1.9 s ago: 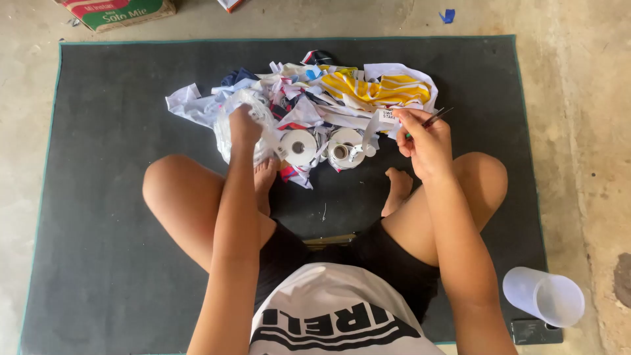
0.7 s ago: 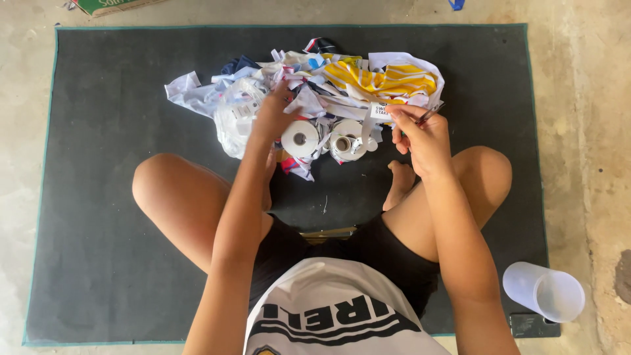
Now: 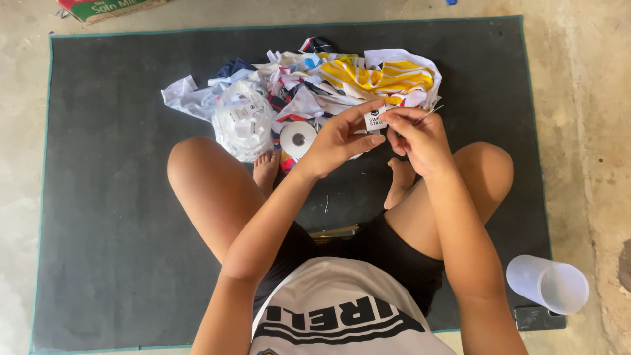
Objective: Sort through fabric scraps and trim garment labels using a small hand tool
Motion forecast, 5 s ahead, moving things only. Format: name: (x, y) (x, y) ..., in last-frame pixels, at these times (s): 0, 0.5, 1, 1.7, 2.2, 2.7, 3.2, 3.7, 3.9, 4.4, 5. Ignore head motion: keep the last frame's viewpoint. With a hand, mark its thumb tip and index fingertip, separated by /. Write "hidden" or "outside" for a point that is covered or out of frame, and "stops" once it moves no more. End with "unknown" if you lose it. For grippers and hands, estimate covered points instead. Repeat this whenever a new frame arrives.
small thread snips: (430, 112) hidden hidden hidden (402, 125) (396, 115) (400, 106) (412, 105) (405, 111) (392, 112) (391, 112)
white printed label ribbon: (375, 119) (357, 115) (349, 113) (347, 112) (351, 116) (354, 119) (354, 120) (358, 124) (353, 119) (355, 125) (359, 129)
left hand: (380, 140)/(381, 100) (363, 132)/(357, 84) (356, 123)/(348, 79) (348, 123)/(347, 80) (355, 132)/(357, 78) (357, 137)/(363, 81) (357, 137)/(362, 79) (359, 143)/(369, 89) (354, 136)/(355, 85) (362, 142)/(363, 88) (365, 146)/(367, 88)
right hand: (388, 117)/(384, 115) (371, 137)/(367, 135) (369, 140)/(363, 140) (366, 142)/(361, 141) (381, 129)/(379, 116) (383, 122)/(384, 114) (383, 114)/(393, 100) (398, 106)/(401, 99) (392, 111)/(399, 103) (379, 113)/(389, 104) (384, 114)/(392, 102)

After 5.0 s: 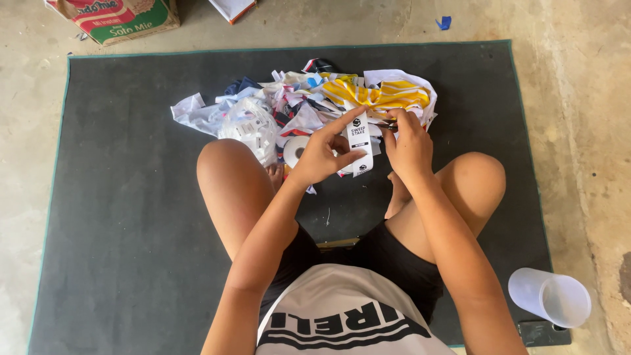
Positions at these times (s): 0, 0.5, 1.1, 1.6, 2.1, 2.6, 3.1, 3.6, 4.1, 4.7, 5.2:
small thread snips: (388, 125) (382, 130) (375, 134) stops
right hand: (382, 127)/(390, 116) (378, 128)/(387, 117) (378, 132)/(379, 114) stops

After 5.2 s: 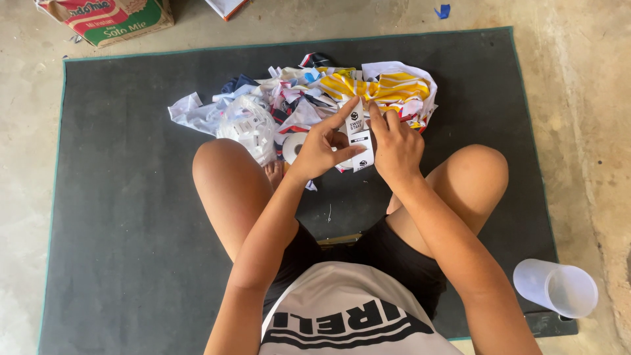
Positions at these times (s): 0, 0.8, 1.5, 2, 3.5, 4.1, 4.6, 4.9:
small thread snips: (369, 128) (369, 129) (368, 130) (380, 121) (408, 121) stops
white printed label ribbon: (358, 132) (359, 133) (360, 132) (356, 116) (365, 120) stops
clear plastic bag of labels: (246, 126) (246, 126) (246, 126) (246, 126) (246, 126) (251, 141) (251, 132) (249, 131)
cut white garment label: hidden hidden hidden (361, 155) (347, 173) (260, 106) hidden hidden
left hand: (359, 151)/(355, 97) (361, 152)/(357, 96) (363, 152)/(359, 96) (360, 152)/(355, 93) (349, 170)/(352, 106) (268, 107)/(264, 97) (236, 132)/(225, 127) (252, 127)/(216, 124)
right hand: (375, 125)/(372, 105) (369, 122)/(370, 105) (369, 123)/(371, 106) (379, 119)/(382, 97) (383, 114)/(366, 109) (392, 109)/(377, 102) (390, 107)/(374, 101) (387, 109)/(373, 104)

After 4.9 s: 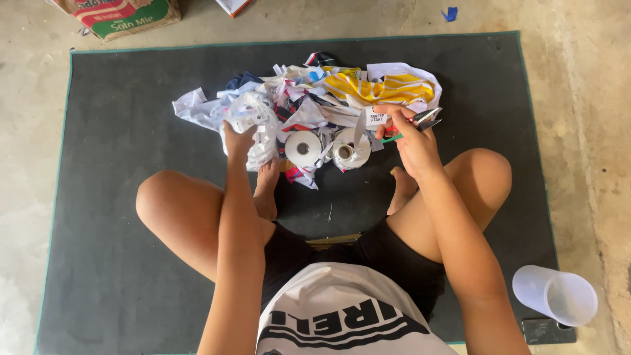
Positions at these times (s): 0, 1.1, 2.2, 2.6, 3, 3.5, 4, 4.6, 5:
small thread snips: (418, 120) (390, 134) (377, 148) (382, 140) (381, 141) (381, 143) (392, 144) (399, 83) (394, 82)
white printed label ribbon: (373, 117) (351, 136) (327, 129) (342, 135) (341, 137) (340, 135) (343, 123) (340, 96) (351, 94)
clear plastic bag of labels: (254, 128) (250, 112) stops
left hand: (258, 125)/(222, 121) (341, 142)/(351, 112) (297, 121)/(296, 78) (338, 141)/(333, 93) (341, 141)/(343, 112) (336, 140)/(335, 112) (341, 133)/(350, 94) (340, 106)/(343, 65) (345, 109)/(354, 68)
right hand: (394, 111)/(380, 106) (366, 132)/(351, 136) (360, 153)/(350, 156) (361, 141)/(346, 147) (359, 144)/(346, 148) (358, 146)/(345, 150) (372, 144)/(362, 150) (394, 99)/(398, 86) (387, 96)/(396, 91)

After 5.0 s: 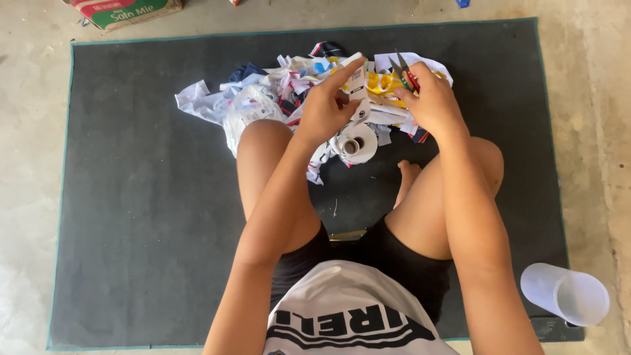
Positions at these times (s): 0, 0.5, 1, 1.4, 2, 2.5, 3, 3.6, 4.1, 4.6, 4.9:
small thread snips: (405, 75) (412, 66) (409, 60) (408, 71) (401, 80) (385, 89) (382, 90) stops
white printed label ribbon: (359, 89) (367, 84) (371, 91) (359, 94) (365, 101) stops
left hand: (353, 104)/(362, 61) (371, 99)/(371, 52) (378, 105)/(369, 51) (365, 109)/(354, 51) (369, 118)/(367, 67) stops
right hand: (397, 90)/(407, 84) (405, 73)/(413, 67) (393, 64)/(400, 56) (395, 75)/(401, 63) (400, 84)/(402, 69) (399, 87)/(387, 73) (399, 88)/(383, 75) stops

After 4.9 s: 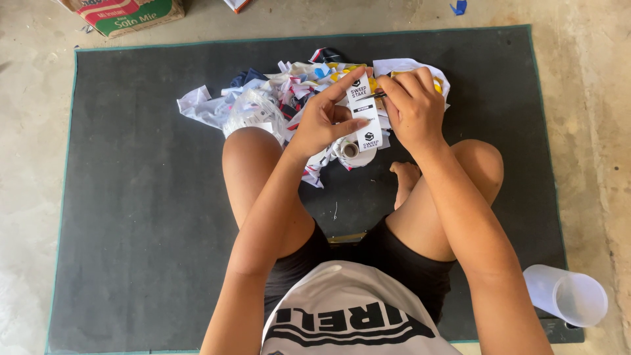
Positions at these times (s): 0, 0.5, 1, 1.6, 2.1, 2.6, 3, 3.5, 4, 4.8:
small thread snips: (379, 95) (378, 96) (377, 95) (377, 94) (371, 101) (372, 102) (371, 101) (386, 88) (389, 96) (433, 60)
white printed label ribbon: (364, 106) (364, 107) (364, 107) (362, 105) (365, 105) (365, 106) (363, 102) (358, 87) (364, 82) (386, 63)
clear plastic bag of labels: (253, 111) (253, 111) (253, 111) (253, 111) (253, 111) (253, 111) (253, 111) (253, 111) (253, 111) (256, 129)
left hand: (367, 123)/(363, 70) (367, 123)/(364, 69) (366, 122)/(363, 68) (367, 121)/(361, 67) (369, 125)/(366, 70) (370, 126)/(368, 71) (370, 126)/(368, 71) (368, 123)/(363, 67) (355, 125)/(353, 64) (242, 98)/(249, 81)
right hand: (394, 88)/(379, 81) (394, 87)/(380, 83) (394, 90)/(380, 80) (396, 92)/(380, 79) (384, 89)/(374, 90) (381, 88)/(372, 88) (382, 90)/(372, 88) (387, 93)/(386, 79) (378, 104)/(372, 84) (412, 74)/(406, 55)

